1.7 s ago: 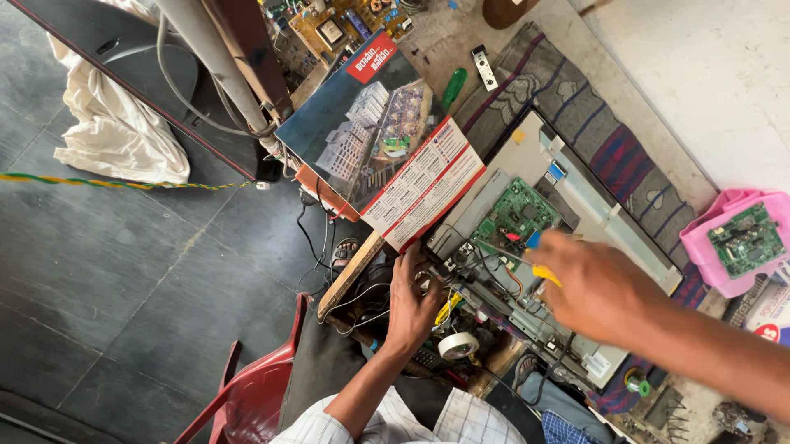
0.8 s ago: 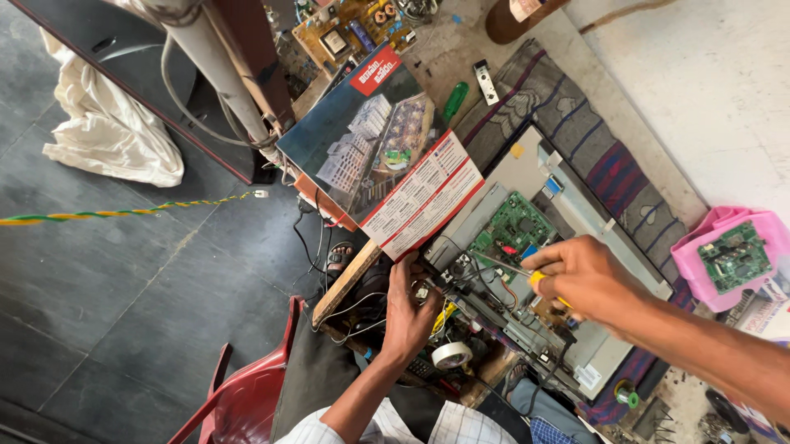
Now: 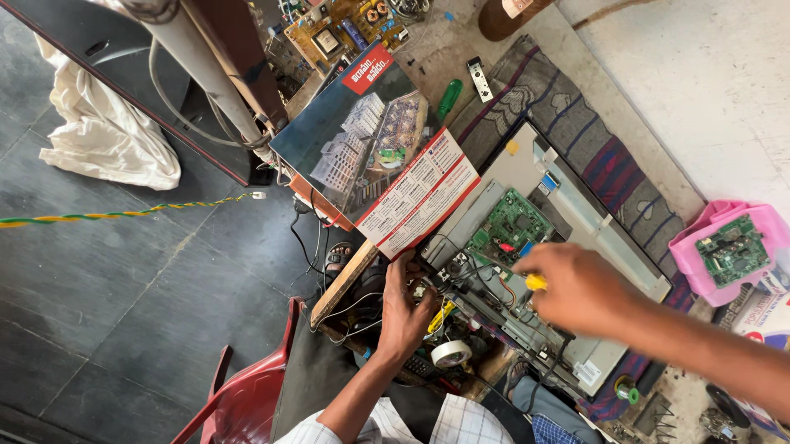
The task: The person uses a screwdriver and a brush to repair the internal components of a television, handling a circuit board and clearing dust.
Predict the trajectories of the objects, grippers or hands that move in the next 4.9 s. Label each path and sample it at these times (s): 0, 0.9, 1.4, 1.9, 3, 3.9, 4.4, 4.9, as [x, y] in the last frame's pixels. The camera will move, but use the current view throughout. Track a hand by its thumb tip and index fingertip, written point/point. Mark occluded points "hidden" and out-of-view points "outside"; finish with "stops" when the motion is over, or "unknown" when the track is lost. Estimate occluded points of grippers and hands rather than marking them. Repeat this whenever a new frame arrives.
left hand: [432, 291]/[413, 250] [433, 294]/[413, 252] [434, 293]/[416, 253] [435, 294]/[416, 252] [435, 292]/[416, 251] [434, 291]/[413, 248] [414, 289]/[420, 247] [414, 290]/[417, 247]
right hand: [540, 281]/[524, 263] [532, 280]/[522, 274] [543, 288]/[526, 275] [532, 289]/[523, 279] [560, 296]/[535, 292] [526, 271]/[519, 255] [551, 293]/[529, 281] [548, 286]/[520, 276]

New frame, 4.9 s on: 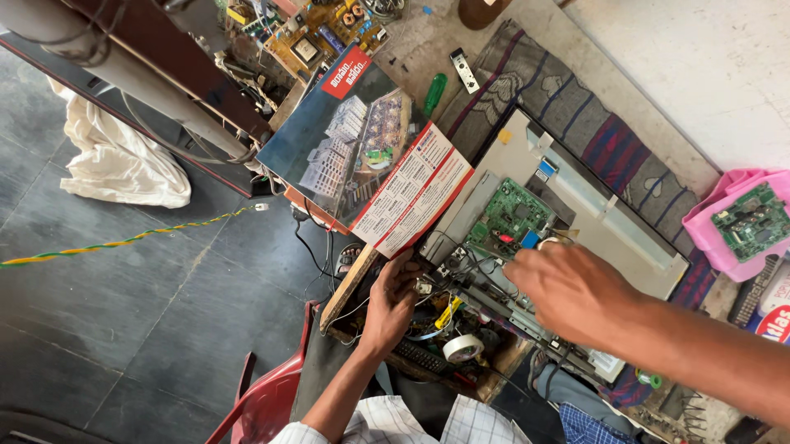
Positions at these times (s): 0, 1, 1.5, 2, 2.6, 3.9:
yellow-handled screwdriver: hidden [537, 293] [570, 278] [475, 386] hidden [460, 371]
green-handled screwdriver with yellow shaft: [432, 99] [432, 99] [432, 99] [432, 99] [432, 99] [699, 257]
red and white printed brochure: [365, 152] [365, 152] [365, 152] [368, 145] [328, 141] [336, 158]
left hand: [412, 295]/[411, 252] [409, 295]/[406, 255] [405, 286]/[398, 257] [367, 208]/[359, 222] [276, 168]/[272, 168] [463, 251]/[477, 230]
right hand: [543, 280]/[515, 273] [510, 277]/[496, 255] [554, 282]/[550, 263] [464, 389]/[456, 366] [424, 342]/[419, 334] [680, 254]/[748, 257]

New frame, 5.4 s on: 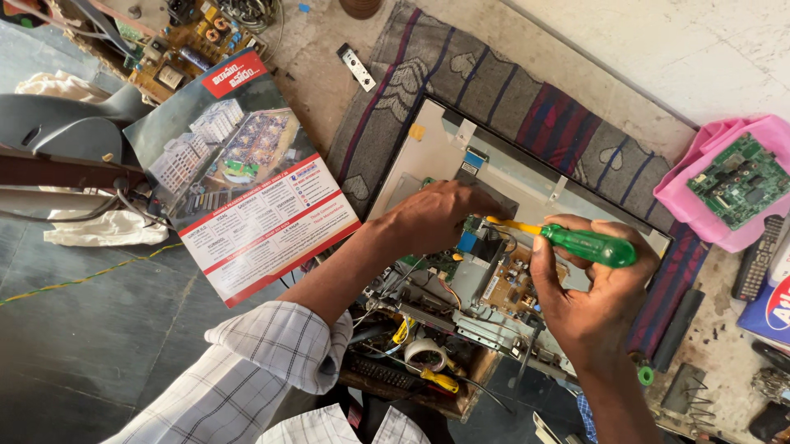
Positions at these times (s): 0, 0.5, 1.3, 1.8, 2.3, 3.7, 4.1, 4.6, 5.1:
green-handled screwdriver with yellow shaft: [553, 233] [544, 236] [527, 227] [525, 228] [527, 229] [521, 223] [543, 232] [555, 247] [548, 228]
left hand: [458, 217]/[506, 214] [432, 190]/[464, 167] [392, 180]/[390, 165] [392, 182]/[388, 163] [392, 180]/[389, 163] [393, 179]/[393, 160] [398, 178]/[396, 158] [396, 179]/[396, 158] [399, 173]/[400, 154]
right hand: [538, 245]/[593, 232] [552, 247]/[592, 214] [588, 239]/[564, 221] [602, 249]/[579, 229] [585, 247]/[580, 250] [581, 245]/[557, 236] [569, 232]/[549, 211] [549, 255]/[546, 230] [565, 237]/[555, 218]

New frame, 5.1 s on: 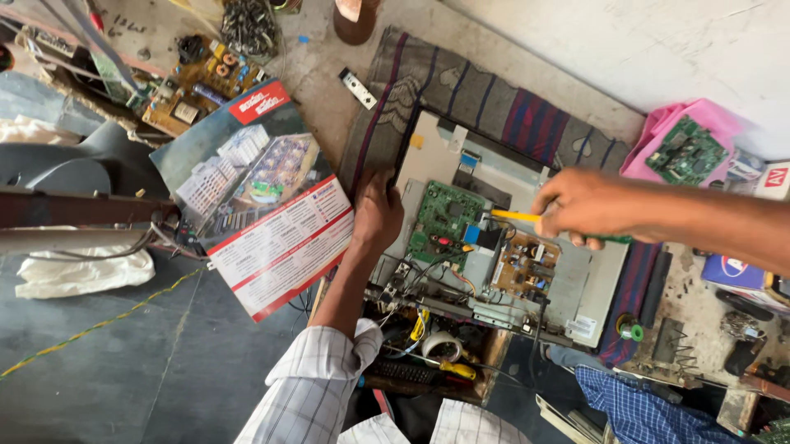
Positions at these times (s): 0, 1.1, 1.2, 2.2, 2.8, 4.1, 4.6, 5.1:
green-handled screwdriver with yellow shaft: [541, 220] [561, 222] [564, 224] [535, 220] [543, 231] [547, 229] [602, 251] [569, 272]
left hand: [392, 188]/[392, 170] [393, 186]/[392, 169] [393, 185]/[392, 167] [394, 184]/[391, 160] [369, 363]/[377, 357] [353, 356]/[348, 330] [350, 355]/[334, 317] [349, 359]/[330, 320]
right hand: [552, 227]/[540, 212] [534, 211]/[525, 215] [538, 225]/[532, 216] [545, 219]/[532, 212] [541, 221]/[524, 214] [545, 239]/[536, 231] [529, 226]/[525, 221] [520, 213]/[513, 218]

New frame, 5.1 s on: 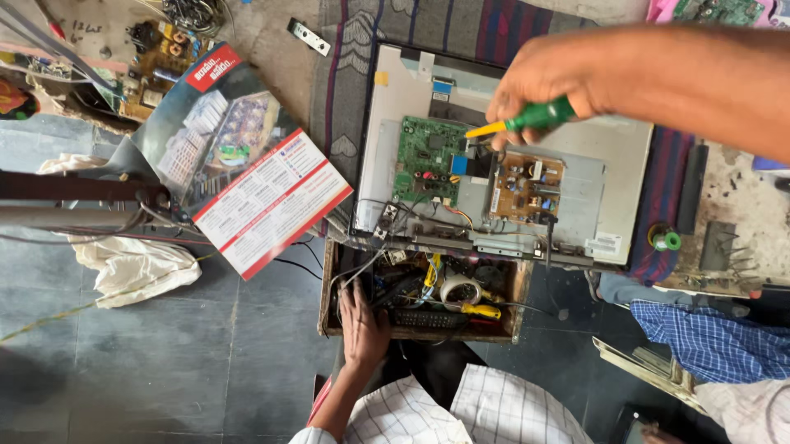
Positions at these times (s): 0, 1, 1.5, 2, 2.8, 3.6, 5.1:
green-handled screwdriver with yellow shaft: [516, 122] [517, 330] [486, 282] [467, 294] [460, 319] stops
black smartphone: hidden [360, 272] [368, 374] [379, 405] [386, 402] [384, 337] [368, 298]
left hand: [382, 313]/[354, 279] [383, 293]/[328, 267] [382, 412]/[345, 370] [400, 436]/[358, 397] [406, 434]/[363, 395] [404, 366]/[363, 335] [464, 361]/[460, 338]
right hand: [501, 110]/[499, 120] [515, 347]/[513, 325] [479, 309]/[487, 283] [460, 308]/[471, 279] [456, 364]/[448, 358] [459, 286]/[463, 258] [501, 336]/[493, 302]

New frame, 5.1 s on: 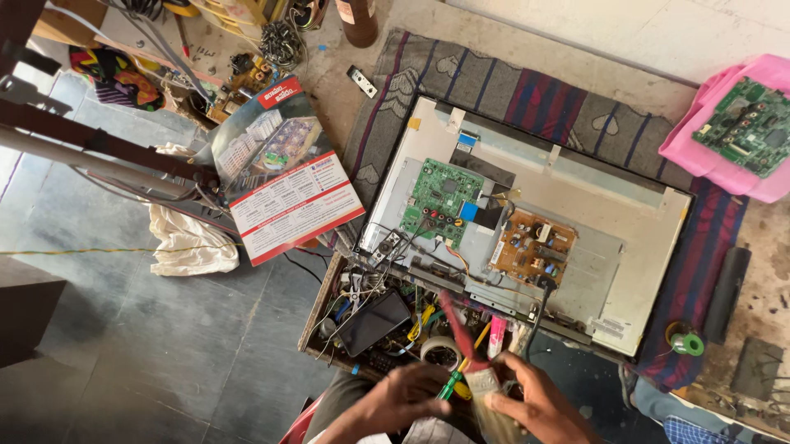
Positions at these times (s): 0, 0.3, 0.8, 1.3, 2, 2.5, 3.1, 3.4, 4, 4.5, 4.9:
black smartphone: [374, 323] [374, 323] [374, 323] [399, 312] [381, 311] [374, 312] [374, 305] [376, 302] [343, 280] stops
red-handled paintbrush: [476, 368] [493, 334] [465, 272] [474, 176] [429, 142] [452, 162] [468, 143] [496, 88] [426, 53] [397, 68] [383, 64]
small white circuit strip: [362, 81] [362, 81] [362, 81] [362, 81] [362, 81] [362, 81] [362, 81] [362, 81] [362, 81] [362, 87] [356, 134]
left hand: [441, 401]/[445, 380] [447, 353]/[448, 351] [426, 336]/[448, 322] [395, 303]/[404, 287] [354, 301]/[359, 289] [355, 296]/[358, 285] [353, 293]/[358, 280] [355, 284]/[360, 272] [374, 128]/[357, 126] [361, 91]/[360, 77] [352, 133]/[359, 148]
right hand: [490, 393]/[492, 360] [487, 373]/[484, 340] [472, 307]/[468, 293] [486, 202]/[489, 201] [429, 165]/[431, 157] [457, 172]/[454, 170] [474, 171]/[470, 164] [506, 108]/[512, 98] [433, 78]/[426, 57] [410, 116]/[395, 91] [416, 162]/[409, 145]

